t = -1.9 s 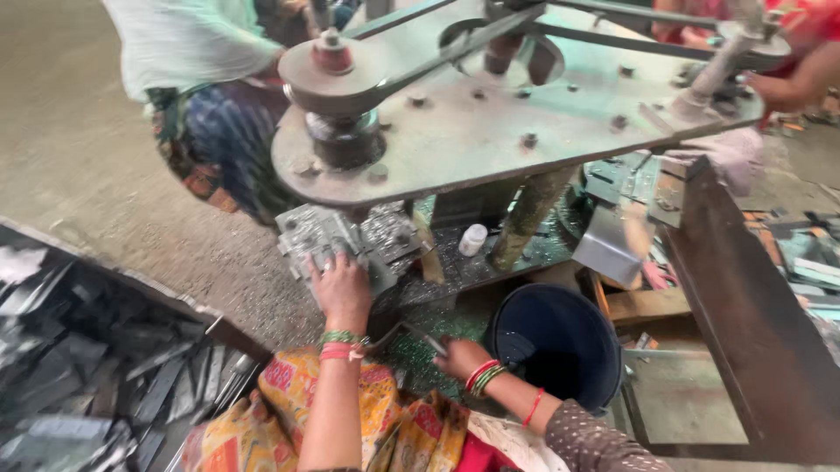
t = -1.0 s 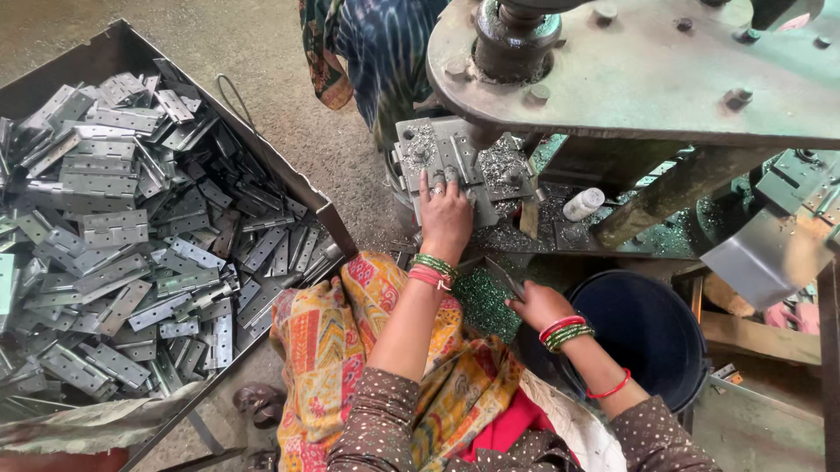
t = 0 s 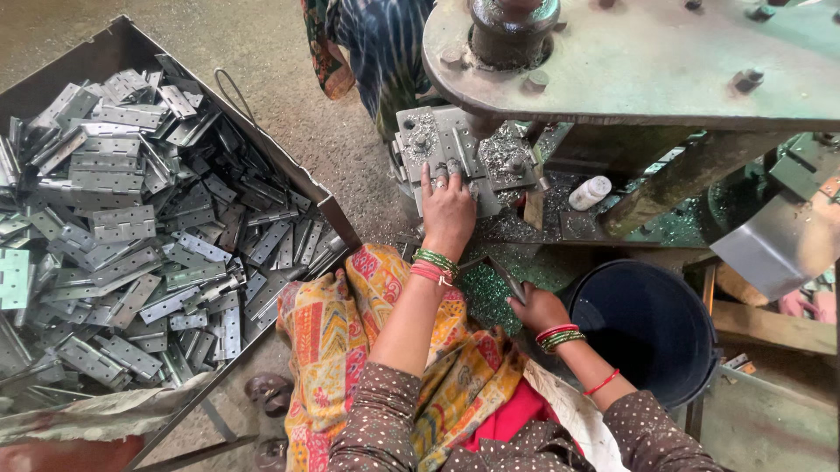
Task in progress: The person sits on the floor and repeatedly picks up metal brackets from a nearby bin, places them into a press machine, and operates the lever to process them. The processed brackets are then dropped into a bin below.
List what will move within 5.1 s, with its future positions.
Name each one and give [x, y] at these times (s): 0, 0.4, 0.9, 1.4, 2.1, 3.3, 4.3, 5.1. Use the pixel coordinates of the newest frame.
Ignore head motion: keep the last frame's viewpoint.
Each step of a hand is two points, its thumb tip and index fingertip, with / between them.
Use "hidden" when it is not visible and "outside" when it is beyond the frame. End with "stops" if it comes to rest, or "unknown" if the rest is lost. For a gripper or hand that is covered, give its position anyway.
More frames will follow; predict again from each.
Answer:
steel hinge bracket: [454, 152] [457, 154] [457, 153] [453, 157] [472, 212] [462, 192] [466, 186] [462, 171]
left hand: [469, 199]/[461, 193] [467, 195]/[462, 186] [467, 189]/[462, 189] [467, 181]/[457, 181] [473, 228]/[467, 225] [470, 219]/[456, 202] [476, 216]/[463, 200] [476, 215]/[466, 204]

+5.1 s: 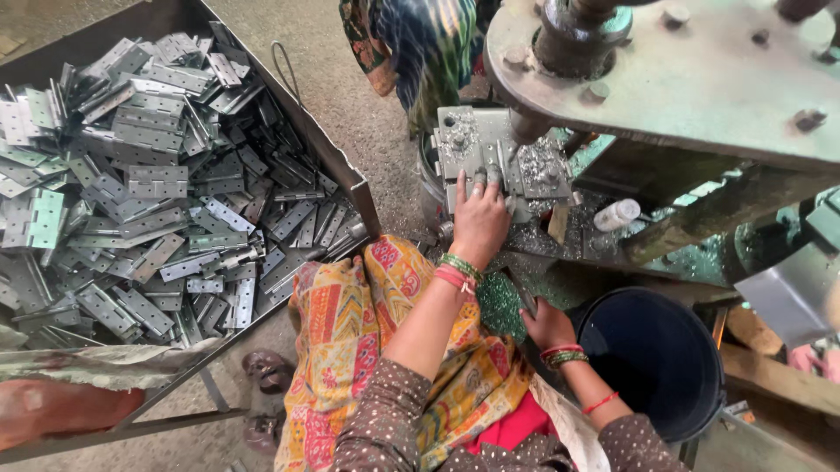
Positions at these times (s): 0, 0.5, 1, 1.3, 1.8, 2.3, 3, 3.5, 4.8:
bent steel lever handle: [518, 288] [522, 284] [524, 278] [526, 283] [525, 287] [522, 278] [542, 277] [538, 274] [522, 277]
steel hinge bracket: [496, 165] [496, 148] [495, 148] [499, 144] [496, 139] [489, 144] stops
steel hinge bracket: hidden hidden hidden hidden hidden hidden hidden [267, 209] [494, 199]
left hand: [504, 212]/[494, 200] [502, 197]/[494, 181] [501, 195]/[491, 185] [501, 188]/[494, 174] [501, 184]/[497, 178] [457, 207]/[456, 193] [287, 230]/[289, 219] [286, 228]/[284, 218] [492, 234]/[486, 203]
right hand: [520, 314]/[533, 314] [528, 306]/[543, 303] [528, 314]/[550, 304] [529, 313]/[544, 306] [531, 310]/[545, 306] [527, 306]/[547, 305] [546, 309]/[565, 306] [541, 309]/[557, 311] [523, 305]/[545, 305]

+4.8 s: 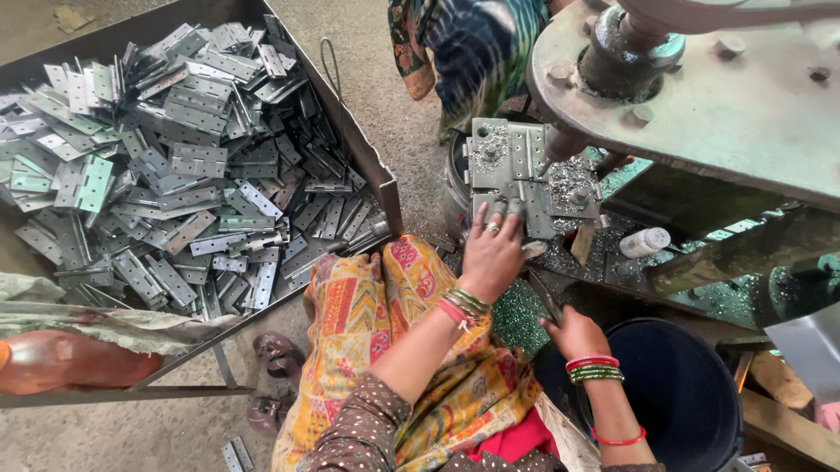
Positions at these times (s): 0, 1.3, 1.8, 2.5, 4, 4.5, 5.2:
bent steel lever handle: [542, 291] [530, 307] [542, 296] [538, 296] [552, 289] [545, 290] [543, 291]
steel hinge bracket: [528, 151] [523, 150] [523, 132] hidden hidden hidden hidden
steel hinge bracket: [525, 210] [525, 200] [525, 181] [523, 167] [541, 220] [524, 199] [531, 191]
left hand: [519, 244]/[516, 213] [523, 229]/[517, 215] [528, 212]/[520, 204] [531, 206]/[516, 202] [540, 248]/[539, 239] [519, 210]/[518, 190] [529, 221]/[526, 199]
right hand: [541, 320]/[563, 322] [531, 330]/[545, 327] [540, 321]/[563, 327] [537, 323]/[558, 327] [549, 311]/[570, 311] [545, 315]/[566, 314] [541, 320]/[560, 317]

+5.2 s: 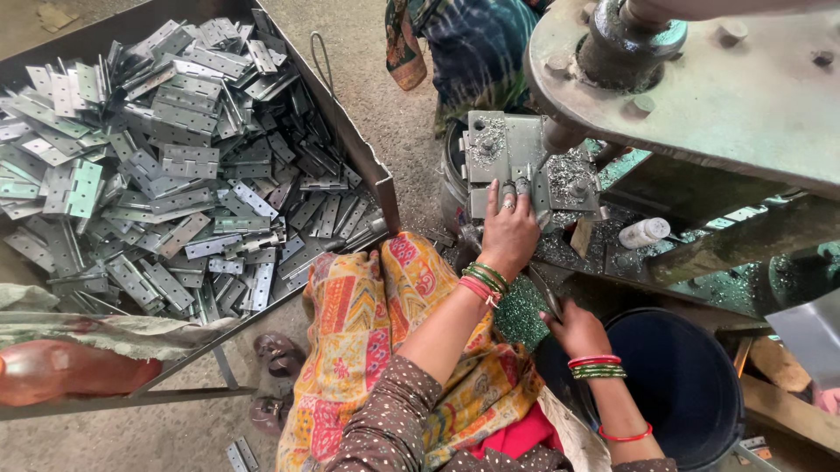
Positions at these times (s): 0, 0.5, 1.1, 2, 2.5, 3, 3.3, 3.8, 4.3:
bent steel lever handle: [542, 287] [537, 288] [521, 288] [538, 285] [535, 293] [539, 280] [535, 296] [538, 294] [535, 289]
steel hinge bracket: [529, 186] [519, 189] [519, 189] [523, 173] [525, 165] [530, 172] [531, 173] [527, 154] [530, 151]
left hand: [527, 217]/[524, 195] [530, 216]/[518, 199] [514, 212]/[502, 203] [526, 207]/[517, 192] [531, 202]/[519, 193] [531, 211]/[523, 200] [533, 209]/[524, 198] [527, 195]/[520, 184] [532, 198]/[521, 193]
right hand: [541, 316]/[560, 313] [538, 313]/[560, 315] [522, 316]/[534, 313] [535, 312]/[555, 308] [534, 314]/[549, 315] [540, 311]/[561, 312] [534, 320]/[546, 316] stops

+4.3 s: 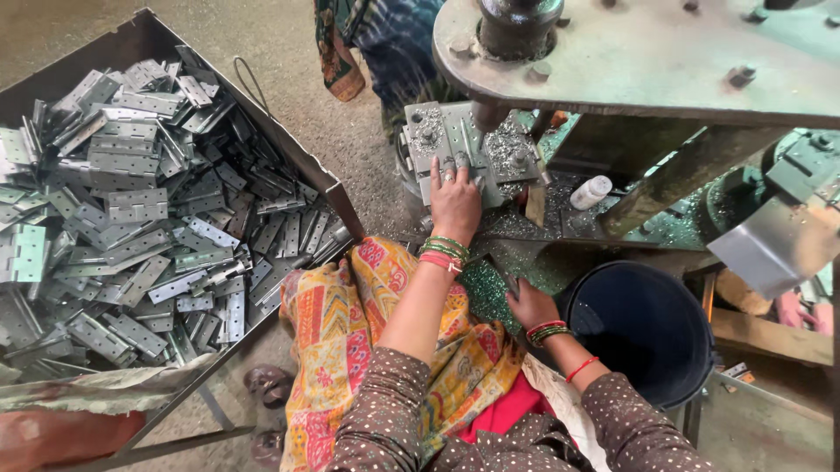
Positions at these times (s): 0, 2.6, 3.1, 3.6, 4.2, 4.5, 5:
bent steel lever handle: [501, 271] [527, 266] stops
steel hinge bracket: [205, 258] [205, 258] [205, 258] [205, 258] [205, 258] [209, 258] [237, 262]
left hand: [476, 185]/[466, 182] [427, 274]/[432, 255] [431, 272]/[431, 254] [429, 264]/[432, 251] [262, 241]/[225, 240] [235, 245]/[218, 238] [234, 278]/[212, 273]

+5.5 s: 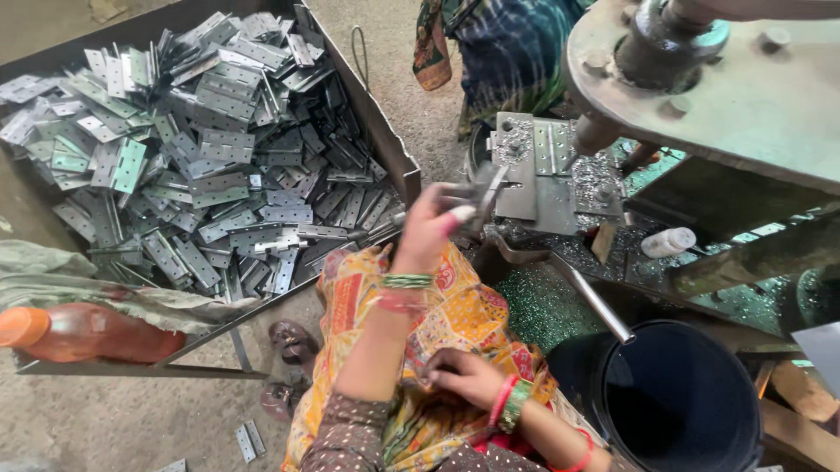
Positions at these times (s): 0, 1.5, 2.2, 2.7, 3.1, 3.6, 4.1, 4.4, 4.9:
bent steel lever handle: [580, 285] [547, 291] [546, 301] [546, 302] [560, 300] [546, 301] [564, 286] stops
steel hinge bracket: [551, 148] [551, 148] [546, 127] hidden hidden hidden hidden hidden hidden
steel hinge bracket: [487, 197] [548, 175] [545, 172] [548, 160] [547, 157] [550, 148] [563, 220] [562, 191] [551, 199]
left hand: [467, 212]/[466, 190] [542, 213]/[538, 196] [542, 219]/[537, 207] [541, 202]/[538, 189] [540, 200]/[539, 188] [546, 192]/[540, 188] [555, 246]/[557, 232] [572, 209]/[572, 203] [545, 222]/[530, 194]
right hand: [431, 375]/[427, 376] [543, 323]/[555, 323] [543, 329]/[553, 327] [545, 324]/[560, 321] [556, 322]/[578, 317] [543, 326]/[559, 327] [558, 311]/[582, 309] stops

